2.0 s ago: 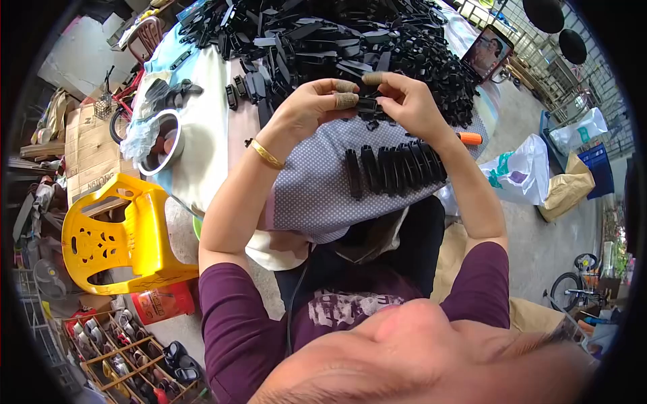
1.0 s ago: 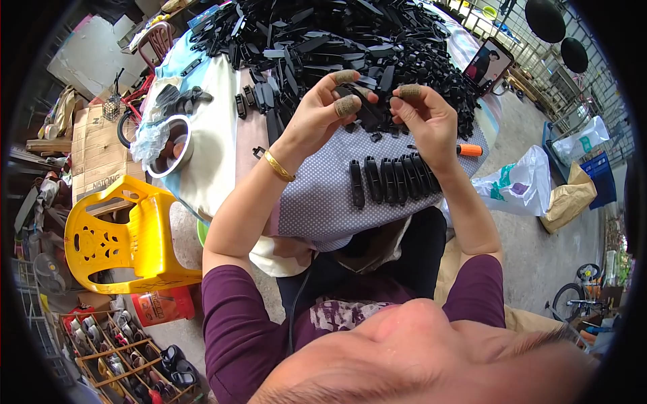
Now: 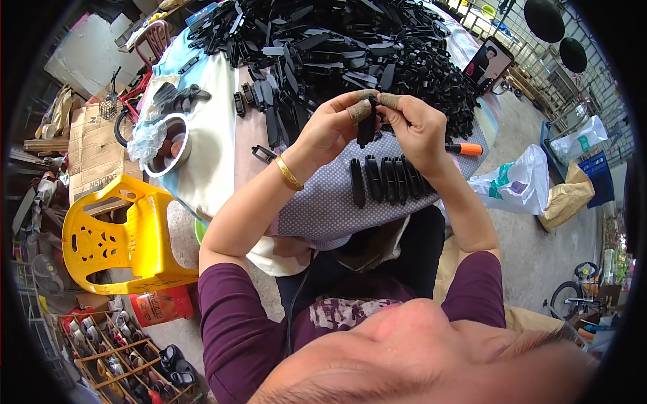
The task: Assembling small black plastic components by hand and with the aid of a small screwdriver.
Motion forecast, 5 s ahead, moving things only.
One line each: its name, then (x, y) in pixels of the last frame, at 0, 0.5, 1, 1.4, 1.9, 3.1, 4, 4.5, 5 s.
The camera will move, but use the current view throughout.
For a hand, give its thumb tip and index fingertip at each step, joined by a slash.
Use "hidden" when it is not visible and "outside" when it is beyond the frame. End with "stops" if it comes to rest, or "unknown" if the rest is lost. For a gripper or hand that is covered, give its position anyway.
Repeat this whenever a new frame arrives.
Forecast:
black plastic clip: (366, 122) (364, 127) (341, 172) (362, 184) (373, 180) (356, 186) stops
black plastic clip: (264, 155) (264, 155) (264, 155) (264, 155) (264, 155) (276, 165) (349, 209) (346, 214) (342, 203)
left hand: (361, 105)/(375, 93) (354, 102)/(366, 90) (329, 153)/(335, 147) (336, 176)/(328, 147) (354, 202)/(353, 159) (276, 172)/(276, 154) (338, 195)/(351, 177) (345, 205)/(348, 178) (342, 191)/(343, 171)
right hand: (382, 108)/(381, 100) (367, 130)/(371, 111) (442, 162)/(441, 150) (441, 168)/(441, 154) (419, 176)/(424, 155) (392, 130)/(396, 123) (371, 191)/(369, 179) (361, 207)/(357, 193) (370, 195)/(366, 174)

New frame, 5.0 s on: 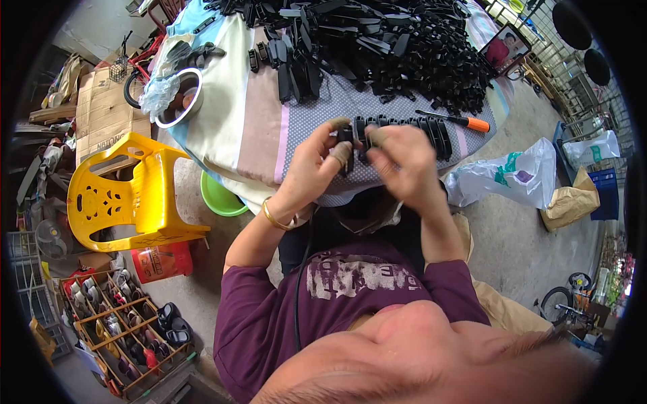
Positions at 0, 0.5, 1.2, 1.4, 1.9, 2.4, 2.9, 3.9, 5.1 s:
black plastic clip: (345, 148) (344, 139) (349, 135) stops
black plastic clip: hidden hidden hidden hidden (362, 148) (368, 161) (357, 167) (464, 137) (450, 137)
black plastic clip: hidden hidden hidden hidden (268, 82) (268, 82) (268, 82) hidden (285, 89)
left hand: (348, 145)/(350, 127) (341, 133)/(342, 112) (301, 92)/(289, 70) (278, 94)/(285, 69) (329, 134)/(347, 129) (354, 158)/(363, 141) (348, 156)/(358, 142) (304, 96)/(291, 74) (281, 100)/(284, 89)
right hand: (374, 151)/(372, 130) (434, 103)/(437, 98) (420, 122)/(422, 115) (409, 140)/(412, 132) (390, 150)/(391, 143) (385, 150)/(387, 146) (367, 154)/(369, 146) (461, 141)/(468, 131) (453, 101)/(455, 96)

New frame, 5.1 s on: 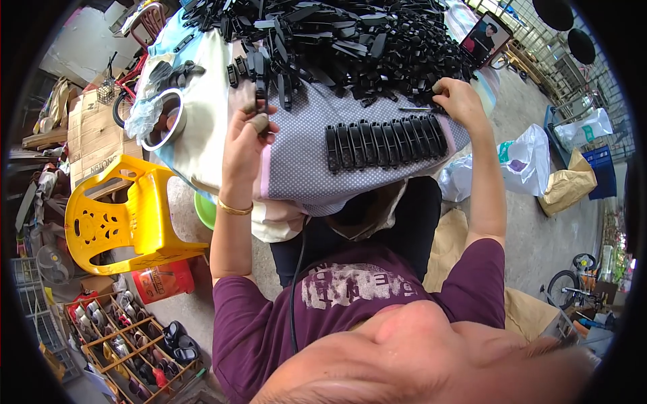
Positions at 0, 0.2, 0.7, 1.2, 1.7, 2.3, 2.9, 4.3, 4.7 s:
black plastic clip: (261, 104) (281, 122) (314, 155) (310, 162) (307, 164) (297, 152) (315, 151) (308, 160) (308, 160)
left hand: (259, 115)/(262, 103) (274, 122)/(285, 113) (309, 151)/(326, 137) (314, 158)/(328, 136) (318, 168)/(320, 136) (305, 162)/(305, 135) (311, 152)/(311, 131) (316, 111)/(317, 89) (316, 117)/(328, 101)
right hand: (436, 96)/(437, 91) (438, 76)/(437, 72) (338, 135)/(333, 126) (333, 146)/(327, 136) (325, 173)/(319, 149) (333, 166)/(330, 144) (390, 102)/(385, 93) (342, 99)/(338, 86) (338, 105)/(337, 96)

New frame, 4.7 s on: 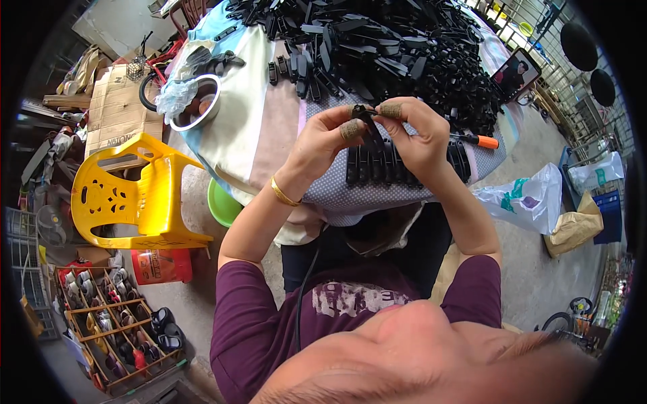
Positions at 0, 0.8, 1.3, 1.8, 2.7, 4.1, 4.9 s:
black plastic clip: (368, 128) (355, 141) (333, 159) (341, 161) stops
black plastic clip: hidden hidden hidden hidden (312, 108) (344, 153) (324, 157)
left hand: (357, 126)/(368, 113) (353, 134)/(361, 121) (333, 147)/(337, 132) (336, 158)/(340, 130) (305, 122)/(300, 105) (337, 142)/(348, 125) (312, 146)/(327, 127)
right hand: (380, 118)/(381, 109) (366, 157)/(362, 131) (403, 119)/(398, 110) (399, 118)/(394, 112) (392, 142)/(392, 134) (349, 171)/(351, 140) (396, 117)/(398, 112)

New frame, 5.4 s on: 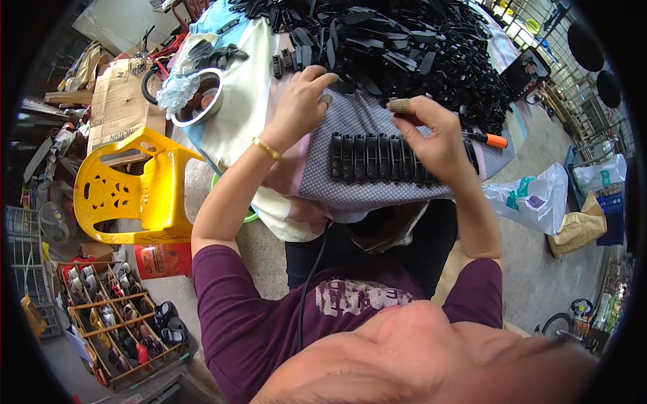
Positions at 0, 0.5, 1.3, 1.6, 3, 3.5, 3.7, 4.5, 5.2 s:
black plastic clip: hidden (381, 122) (387, 173) (381, 173) (315, 152) (325, 157) stops
black plastic clip: hidden hidden hidden hidden hidden hidden hidden (298, 56) (325, 54)
left hand: (323, 99)/(331, 79) (358, 130)/(373, 110) (375, 166)/(384, 146) (373, 167)/(381, 148) (298, 143)/(308, 126) (309, 153)/(317, 136) (312, 153)/(319, 133) (307, 69)/(296, 56) (316, 60)/(325, 46)
right hand: (397, 122)/(393, 107) (395, 167)/(397, 158) (398, 160)/(402, 153) (391, 163)/(394, 156) (463, 222)/(280, 223) (412, 215)/(265, 236) (412, 215)/(267, 232) (392, 189)/(345, 176) (407, 120)/(409, 109)

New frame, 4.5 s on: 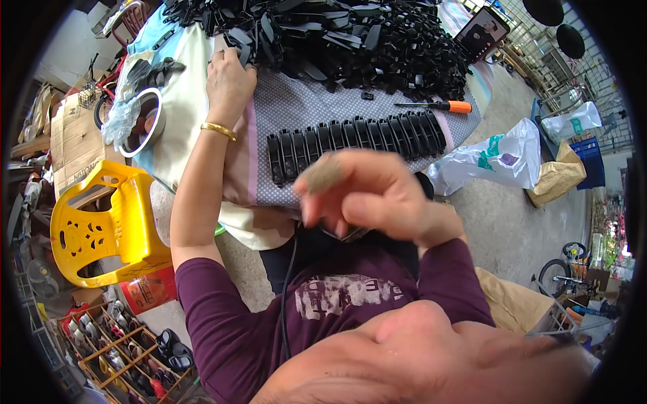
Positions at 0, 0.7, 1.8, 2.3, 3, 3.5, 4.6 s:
black plastic clip: (239, 53) (264, 45) (318, 81) (313, 84) (311, 86) (278, 95) (265, 158)
left hand: (250, 64)/(237, 53) (256, 54)/(264, 37) (312, 75)/(322, 61) (310, 71)/(326, 52) (307, 75)/(322, 57) (275, 82)/(278, 62) (269, 176)/(262, 112)
right hand: (352, 187)/(298, 179) (363, 99)/(363, 88) (346, 68)/(342, 56) (331, 70)/(334, 62) (326, 83)/(326, 65) (352, 88)/(350, 54) (375, 84)/(376, 80)

